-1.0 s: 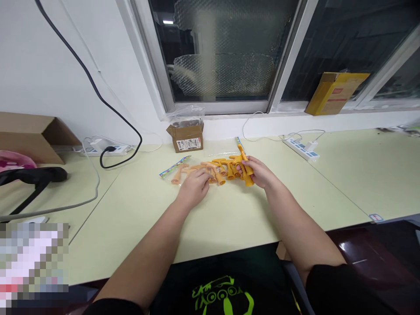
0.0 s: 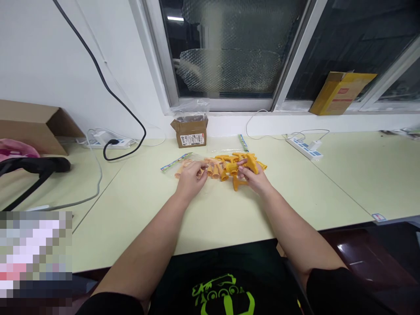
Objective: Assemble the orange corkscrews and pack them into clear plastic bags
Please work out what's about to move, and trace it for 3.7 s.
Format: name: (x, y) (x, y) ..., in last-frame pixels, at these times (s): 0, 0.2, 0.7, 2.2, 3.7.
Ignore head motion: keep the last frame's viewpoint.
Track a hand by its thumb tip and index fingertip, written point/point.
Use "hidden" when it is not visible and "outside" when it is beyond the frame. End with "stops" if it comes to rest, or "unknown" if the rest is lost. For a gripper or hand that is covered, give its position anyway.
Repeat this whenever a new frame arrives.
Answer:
clear plastic bag with colorful header: (184, 166) (185, 167) (194, 164) (197, 164) (204, 163)
left hand: (205, 171)/(208, 169) (206, 172)/(209, 171) (212, 174)/(215, 174) (216, 174)/(220, 176) (224, 182)/(230, 184)

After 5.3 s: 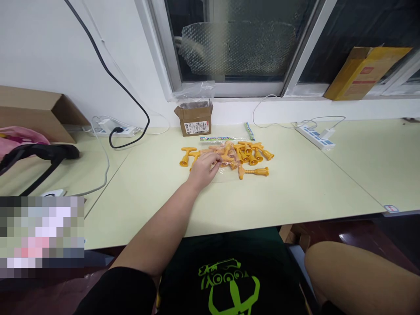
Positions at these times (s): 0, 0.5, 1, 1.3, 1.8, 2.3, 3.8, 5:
clear plastic bag with colorful header: (218, 155) (219, 155) (220, 153) (220, 154) (219, 154) (217, 155) (207, 154) (207, 160)
orange T-handle corkscrew: (253, 171) (253, 171) (253, 171) (252, 171) (254, 178) (259, 183) hidden hidden
left hand: (219, 163)/(222, 164) (219, 164)/(222, 165) (221, 169)/(222, 162) (217, 166)/(220, 160) (215, 166)/(217, 163) (221, 164)/(216, 168) (231, 168)/(227, 171) (224, 166)/(222, 165)

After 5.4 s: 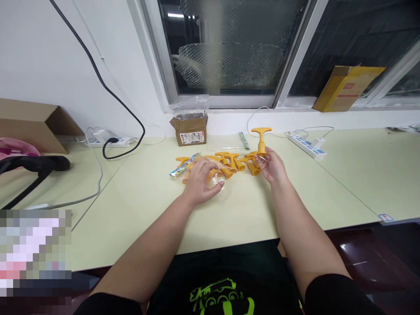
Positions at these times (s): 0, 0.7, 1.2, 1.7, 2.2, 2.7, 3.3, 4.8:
clear plastic bag with colorful header: (200, 171) (200, 172) (199, 172) (196, 171) (194, 172) (194, 172) (193, 172) (189, 176)
orange T-handle corkscrew: (261, 143) (250, 167) (248, 178) (221, 183) (222, 174) hidden hidden hidden
left hand: (220, 182)/(218, 171) (222, 184)/(218, 171) (213, 176)/(214, 167) (216, 178)/(216, 170) (215, 181)/(217, 172) (218, 180)/(223, 178) (221, 180)/(226, 179) (226, 184)/(232, 183)
right hand: (264, 150)/(265, 150) (243, 167)/(245, 158) (245, 180)/(236, 169) (228, 194)/(217, 171) (221, 180)/(222, 171) (219, 171)/(225, 171) (220, 171)/(229, 172) unknown

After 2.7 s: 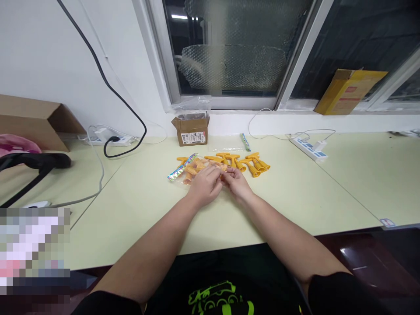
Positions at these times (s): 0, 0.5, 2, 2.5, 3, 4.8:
orange T-handle corkscrew: (251, 168) (251, 168) (251, 168) (252, 166) (251, 166) (212, 177)
left hand: (218, 180)/(224, 179) (221, 180)/(227, 180) (227, 184)/(232, 184) (214, 176)/(219, 172) (210, 177)/(211, 170) (218, 179)/(225, 168)

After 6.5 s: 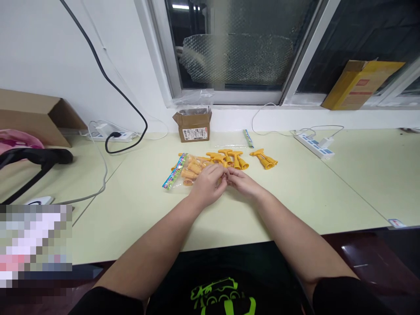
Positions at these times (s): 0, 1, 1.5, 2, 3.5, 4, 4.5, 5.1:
clear plastic bag with colorful header: (190, 172) (193, 174) (193, 177) (194, 172) (207, 169) (206, 175) stops
orange T-handle corkscrew: (268, 159) (268, 159) (268, 159) (268, 159) (268, 159) (265, 158) (267, 161) (262, 152)
left hand: (224, 178)/(229, 179) (226, 183)/(233, 184) (227, 183)/(234, 183) (227, 180)/(231, 175) (221, 176)/(222, 176) (218, 178)/(219, 179) (232, 191)/(235, 187) (222, 179)/(218, 186)

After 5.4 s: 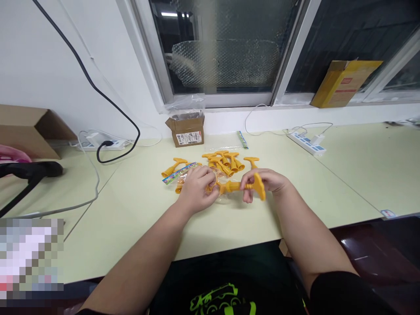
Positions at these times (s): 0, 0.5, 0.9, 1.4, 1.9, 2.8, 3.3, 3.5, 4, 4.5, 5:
clear plastic bag with colorful header: (196, 179) (193, 178) (192, 176) (194, 176) (193, 177) (202, 164) (212, 178) (213, 183) (219, 178) (215, 178) (209, 181)
orange T-handle corkscrew: (244, 186) (225, 200) (221, 183) hidden hidden hidden hidden hidden hidden hidden hidden
left hand: (213, 187)/(210, 189) (214, 186)/(219, 183) (214, 183)/(221, 182) (220, 185)/(227, 185) (221, 187)/(228, 186) (191, 158)/(192, 159) unknown
right hand: (249, 180)/(242, 189) (232, 207)/(219, 203) (222, 189)/(215, 179) (218, 185)/(214, 176) (215, 192)/(213, 190) (238, 166)/(239, 152) (223, 177)/(220, 164) (223, 172)/(222, 171) (231, 166)/(232, 160) (224, 172)/(226, 168) (215, 196)/(211, 176)

